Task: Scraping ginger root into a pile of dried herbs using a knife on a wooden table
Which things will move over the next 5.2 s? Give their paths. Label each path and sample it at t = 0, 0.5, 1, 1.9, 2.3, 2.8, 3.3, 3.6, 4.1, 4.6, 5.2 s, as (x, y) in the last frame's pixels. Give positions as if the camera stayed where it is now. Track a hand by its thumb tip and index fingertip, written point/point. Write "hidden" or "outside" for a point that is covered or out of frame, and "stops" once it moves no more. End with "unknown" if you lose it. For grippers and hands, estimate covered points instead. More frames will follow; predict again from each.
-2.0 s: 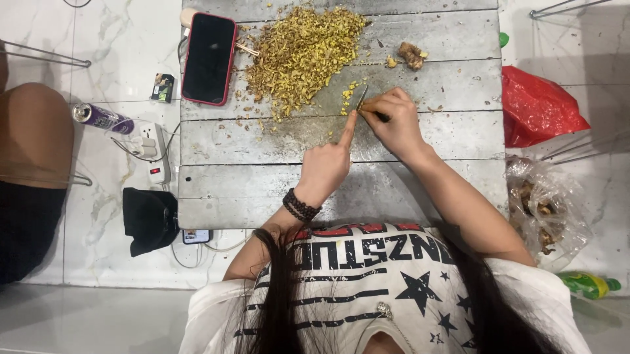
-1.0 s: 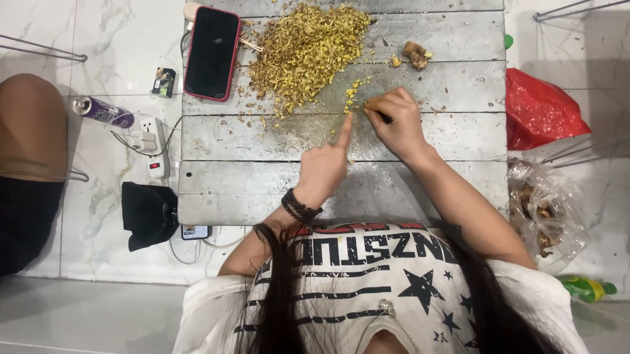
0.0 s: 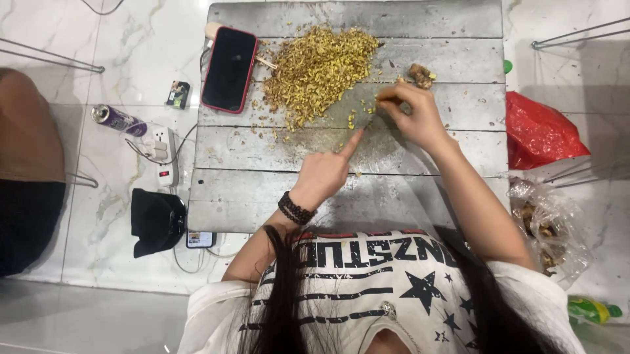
small kitchen knife: (365, 125) (341, 120) (333, 114) (356, 115) (342, 114) (338, 122) (336, 128) (331, 129) (347, 129) (348, 135) (339, 133)
small ginger piece: (380, 102) (384, 115) (375, 123) (382, 118) (367, 105) (366, 109) (368, 116) (363, 112) (364, 113) (371, 112) (368, 129)
left hand: (343, 163)/(360, 135) (329, 158)/(340, 128) (322, 156)/(327, 124) (336, 153)/(347, 126) (327, 147)/(331, 118) (323, 160)/(328, 131) (326, 165)/(330, 136) (324, 166)/(327, 136) (337, 166)/(340, 137) (337, 169)/(342, 141) (330, 169)/(332, 139)
right hand: (379, 106)/(377, 100) (380, 120)/(381, 113) (375, 128)/(373, 124) (380, 121)/(379, 116) (368, 108)/(365, 107) (371, 110)/(366, 104) (366, 123)/(368, 121) (362, 114)/(365, 112) (368, 120)/(368, 112) (372, 113)/(372, 112) (370, 127)/(372, 127)

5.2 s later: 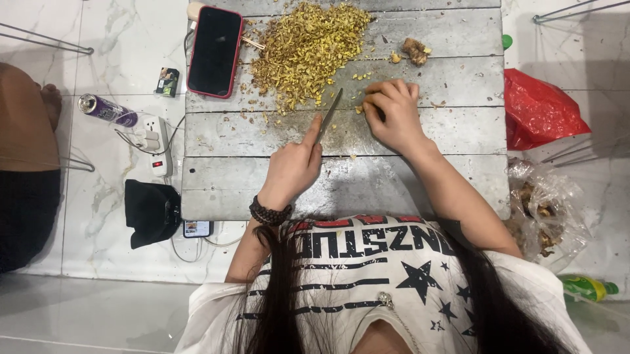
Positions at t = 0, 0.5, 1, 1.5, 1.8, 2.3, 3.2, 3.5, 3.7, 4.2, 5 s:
small kitchen knife: (330, 112) (343, 110) (355, 101) (359, 96) (354, 108) (360, 100) (360, 96) (362, 97) (362, 97) (356, 95) (363, 98)
small ginger piece: (361, 108) (360, 99) (364, 98) stops
left hand: (321, 150)/(323, 119) (330, 151)/(331, 118) (337, 142)/(346, 110) (339, 138)/(353, 107) (336, 154)/(347, 119) (345, 143)/(354, 108) (340, 136)/(351, 104) (340, 139)/(354, 105) (341, 139)/(354, 107) (342, 138)/(351, 104) (343, 148)/(357, 111)
right hand: (363, 107)/(365, 107) (361, 102)/(358, 100) (362, 102)/(365, 94) (365, 103)/(366, 99) stops

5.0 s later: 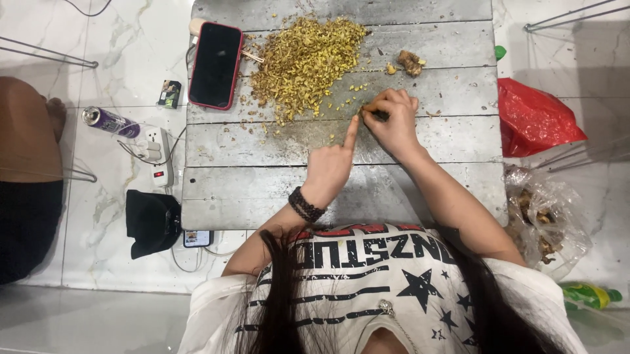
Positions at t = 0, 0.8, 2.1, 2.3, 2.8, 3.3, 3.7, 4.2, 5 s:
small kitchen knife: (359, 109) (345, 113) (357, 108) (358, 111) (347, 112) (355, 116) (356, 114) (360, 112) (326, 102)
left hand: (341, 157)/(353, 122) (337, 151)/(341, 118) (341, 151)/(352, 119) (339, 158)/(353, 123) (333, 152)/(339, 121) (341, 157)/(349, 125) (342, 156)/(350, 123) (343, 157)/(355, 125) (314, 139)/(319, 106)
right hand: (363, 116)/(365, 113) (365, 115)/(363, 111) (362, 116)/(363, 112) (362, 116)/(363, 112) (365, 114)/(365, 111) (364, 116)/(363, 111) (364, 115)/(364, 111) (365, 115)/(367, 110) (363, 95)/(357, 81)

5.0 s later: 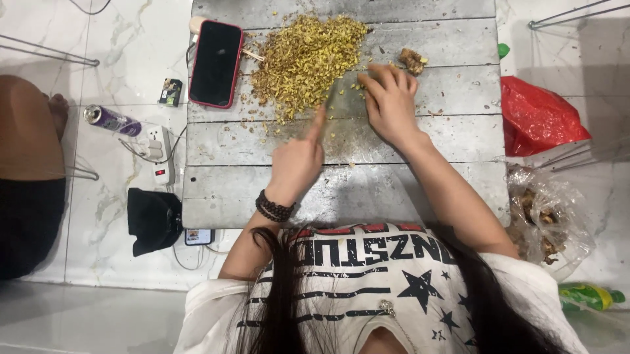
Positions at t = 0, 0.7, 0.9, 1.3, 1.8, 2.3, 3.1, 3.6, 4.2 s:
small kitchen knife: (328, 100) (306, 99) (310, 95) (315, 93) (292, 84) (292, 83) (291, 85) (291, 84) (341, 119)
small ginger piece: (364, 102) (359, 100) (360, 101) (362, 100) (362, 101) hidden hidden (353, 94) (362, 103)
left hand: (315, 137)/(320, 104) (298, 136)/(299, 107) (304, 132)/(306, 104) (303, 128)/(309, 101) (290, 122)/(285, 89) (291, 122)/(285, 88) (289, 123)/(283, 89) (292, 123)/(284, 88) (321, 153)/(334, 124)
right hand: (365, 93)/(359, 78) (366, 104)/(364, 100) (367, 104)/(364, 100) (369, 104)/(365, 100) (369, 104)/(365, 101) (333, 111)/(330, 109) (313, 109)/(314, 103) (349, 103)/(351, 101) (367, 116)/(369, 111)

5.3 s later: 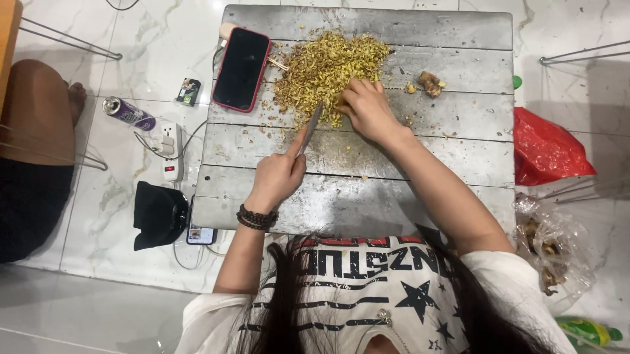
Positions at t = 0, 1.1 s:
small kitchen knife: (311, 125) (344, 126)
left hand: (304, 160)/(308, 129) (330, 159)/(335, 131)
right hand: (340, 113)/(345, 108) (377, 137)/(379, 129)

